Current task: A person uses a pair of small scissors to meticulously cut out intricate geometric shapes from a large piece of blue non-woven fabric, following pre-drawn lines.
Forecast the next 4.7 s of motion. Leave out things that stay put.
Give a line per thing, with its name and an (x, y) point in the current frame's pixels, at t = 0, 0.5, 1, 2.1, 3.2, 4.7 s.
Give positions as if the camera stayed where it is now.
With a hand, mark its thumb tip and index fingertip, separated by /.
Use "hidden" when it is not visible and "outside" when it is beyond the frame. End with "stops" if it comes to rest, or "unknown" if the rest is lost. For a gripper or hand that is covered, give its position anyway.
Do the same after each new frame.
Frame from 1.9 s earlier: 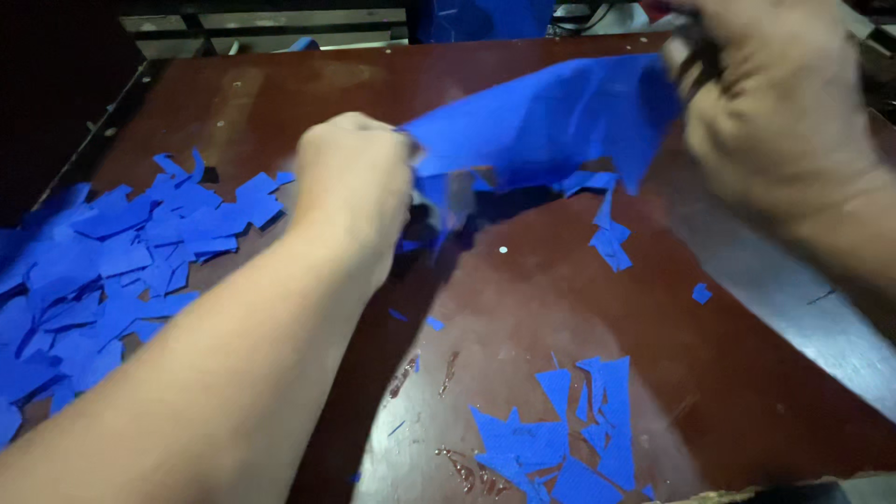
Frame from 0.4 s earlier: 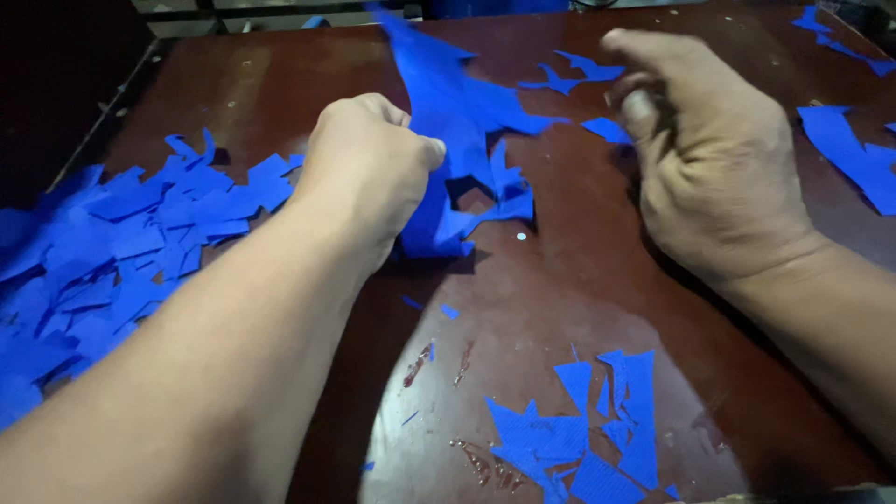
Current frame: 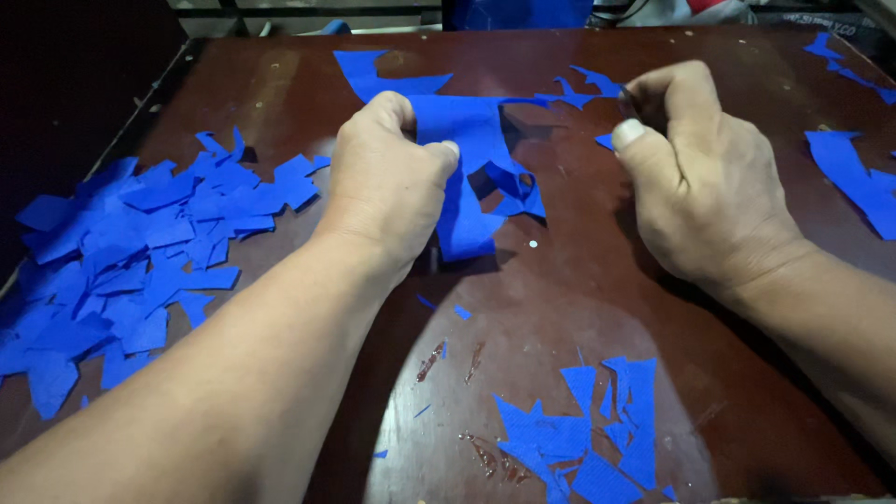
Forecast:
large blue non-woven fabric piece: (459, 140) (487, 131) (492, 108) (488, 113) stops
small black scissors: (629, 105) (634, 120) (595, 226) (575, 217) (567, 183) (575, 195)
left hand: (440, 159)/(422, 152) (507, 117)/(475, 109) (521, 134)/(503, 106) (514, 121)/(478, 120) (526, 120)/(500, 116) (535, 126)/(503, 136)
right hand: (634, 128)/(640, 96) (642, 121)/(615, 127) (589, 175)/(542, 200) (566, 177)/(534, 198) (558, 161)/(539, 175) (569, 153)/(567, 193)

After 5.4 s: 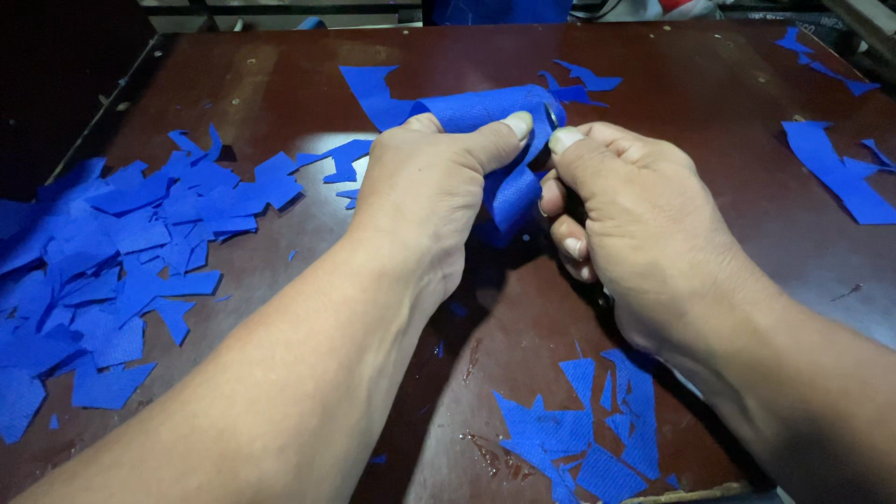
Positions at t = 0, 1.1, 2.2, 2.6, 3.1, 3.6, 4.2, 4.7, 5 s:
large blue non-woven fabric piece: (476, 109) (470, 130) (440, 134) (442, 134) (444, 134) (445, 144) (450, 139) (460, 144) (461, 145)
small black scissors: (566, 182) (597, 188) (525, 197) (523, 198) (522, 196) (556, 218) (547, 220) (520, 212) (517, 210)
left hand: (529, 119)/(503, 122) (487, 154)/(447, 144) (471, 156)/(448, 157) (474, 161)/(454, 157) (473, 159)/(453, 158) (461, 181)/(455, 133) (456, 182)/(455, 133) (470, 187)/(465, 144) (472, 186)/(467, 144)
right hand: (553, 132)/(553, 192) (585, 132)/(545, 162) (515, 174)/(500, 218) (514, 177)/(497, 218) (514, 179)/(502, 219) (531, 168)/(503, 215) (517, 175)/(494, 224) (500, 181)/(489, 229) (501, 184)/(484, 229)

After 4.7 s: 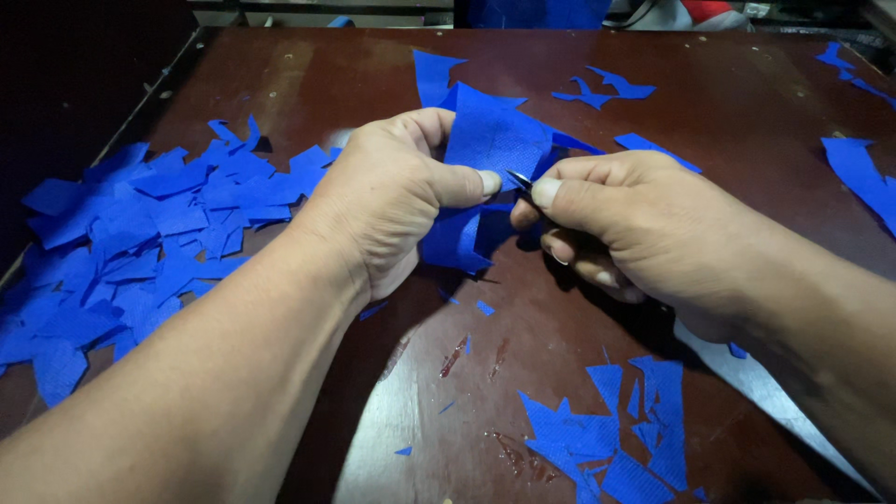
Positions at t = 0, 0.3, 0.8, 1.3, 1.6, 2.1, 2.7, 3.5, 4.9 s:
large blue non-woven fabric piece: (497, 143) (498, 144) (502, 144) (506, 148) (507, 144) (510, 145) (517, 144) (581, 141) (585, 154)
small black scissors: (553, 213) (550, 211) (547, 211) (539, 204) (538, 202) (535, 201) (584, 243) (610, 222) (589, 153)
left hand: (504, 186)/(501, 143) (507, 185)/(504, 144) (491, 171)/(478, 144) (501, 181)/(488, 148) (489, 155)/(467, 150) (493, 160)/(469, 153) (503, 139)/(474, 135) (574, 141)/(540, 141) (552, 128)/(530, 169)
right hand: (535, 181)/(521, 229) (535, 185)/(515, 229) (538, 186)/(519, 230) (534, 189)/(549, 235) (534, 190)/(559, 243) (526, 189)/(561, 244) (551, 170)/(550, 228) (597, 161)/(610, 209) (588, 176)/(605, 218)

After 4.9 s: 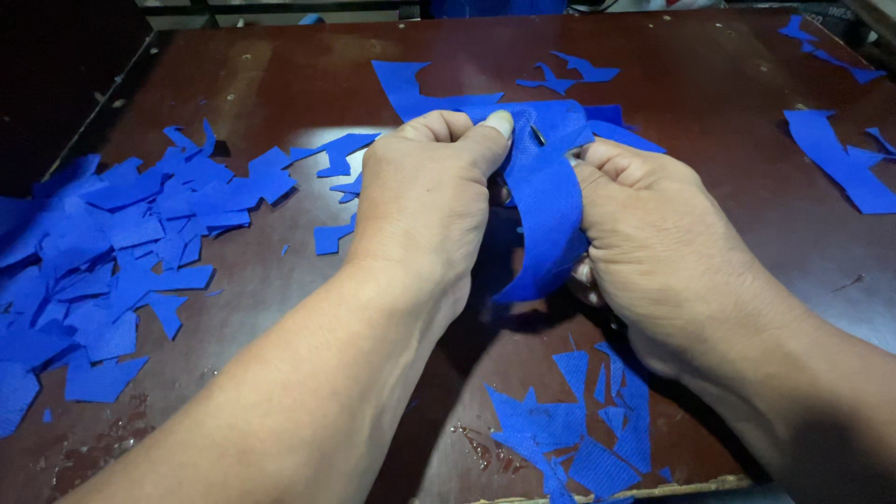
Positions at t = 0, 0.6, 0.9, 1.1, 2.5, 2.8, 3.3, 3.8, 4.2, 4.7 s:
large blue non-woven fabric piece: (539, 140) (536, 134) (545, 140) (546, 140) (528, 117) (528, 118) (531, 104) (520, 133) (527, 132) (504, 107)
small black scissors: (540, 139) (541, 136) (543, 136) (542, 136) (536, 141) (536, 139) (597, 242) (564, 135) (576, 203) (585, 200)
left hand: (506, 116)/(484, 159) (504, 101)/(480, 128) (514, 114)/(494, 143) (511, 113)/(497, 144) (519, 142)/(501, 116) (524, 147)/(505, 119) (488, 105)/(442, 119) (540, 155)/(498, 153) (511, 97)/(478, 147) (536, 126)/(481, 149)
right hand: (543, 162)/(559, 204) (561, 152)/(578, 211) (543, 177)/(565, 210) (542, 184)/(578, 220) (545, 211)/(579, 228) (566, 209)/(588, 224) (570, 179)/(589, 226) (577, 191)/(603, 223) (559, 155)/(567, 212) (581, 140)/(581, 205)

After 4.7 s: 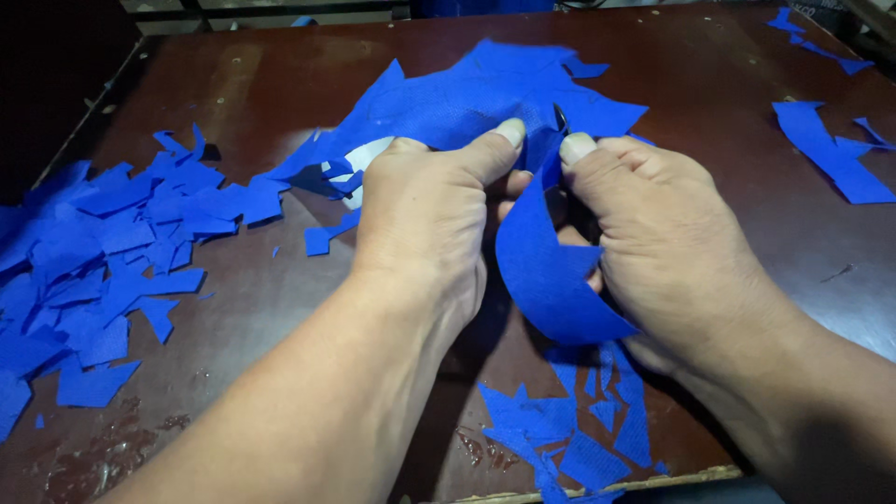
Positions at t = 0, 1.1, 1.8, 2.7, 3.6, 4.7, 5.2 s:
large blue non-woven fabric piece: (490, 105) (503, 117) (498, 109) (505, 108) (514, 126) (441, 111) (435, 125)
small black scissors: (571, 196) (563, 120) (571, 117) (578, 114) (647, 156) (603, 235) (622, 165)
left hand: (522, 124)/(468, 148) (541, 126)/(471, 156) (548, 134)/(512, 152) (565, 143)/(559, 127) (500, 151)/(459, 165) (450, 166)/(448, 166) (443, 155)/(436, 151)
right hand: (566, 136)/(568, 201) (566, 133)/(569, 189) (573, 121)/(561, 193) (582, 126)/(580, 185) (595, 128)/(608, 140) (569, 148)/(552, 221) (613, 62)/(563, 109)

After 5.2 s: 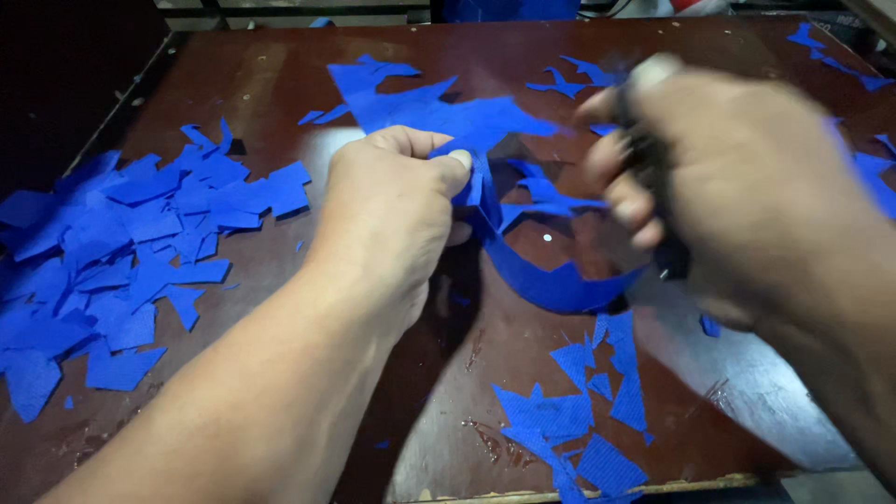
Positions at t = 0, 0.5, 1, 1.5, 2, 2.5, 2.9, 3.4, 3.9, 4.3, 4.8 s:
large blue non-woven fabric piece: (462, 126) (461, 123) (464, 121) (466, 131) (468, 128) (484, 132) (483, 126) (467, 117) (472, 128) (480, 127) (457, 137)
small black scissors: (647, 171) (539, 226) (529, 219) (530, 218) (533, 221) (539, 224) (541, 222) (556, 217) (574, 218) (573, 202) (561, 238)
left hand: (468, 155)/(462, 151) (471, 150)/(459, 159) (476, 154)/(470, 160) (474, 142)/(457, 167) (480, 147)/(463, 169) (497, 159)/(471, 185) (492, 156)/(476, 179) (449, 165)/(457, 139) (458, 172)/(461, 153) (472, 176)/(475, 169) (457, 152)/(442, 145)
right hand: (642, 70)/(590, 114) (514, 158)/(498, 210) (510, 160)/(512, 240) (509, 158)/(518, 240) (513, 159)/(519, 237) (519, 157)/(525, 224) (520, 161)/(528, 222) (546, 146)/(509, 189) (577, 120)/(524, 170) (522, 157)/(539, 175) (534, 172)/(503, 211)

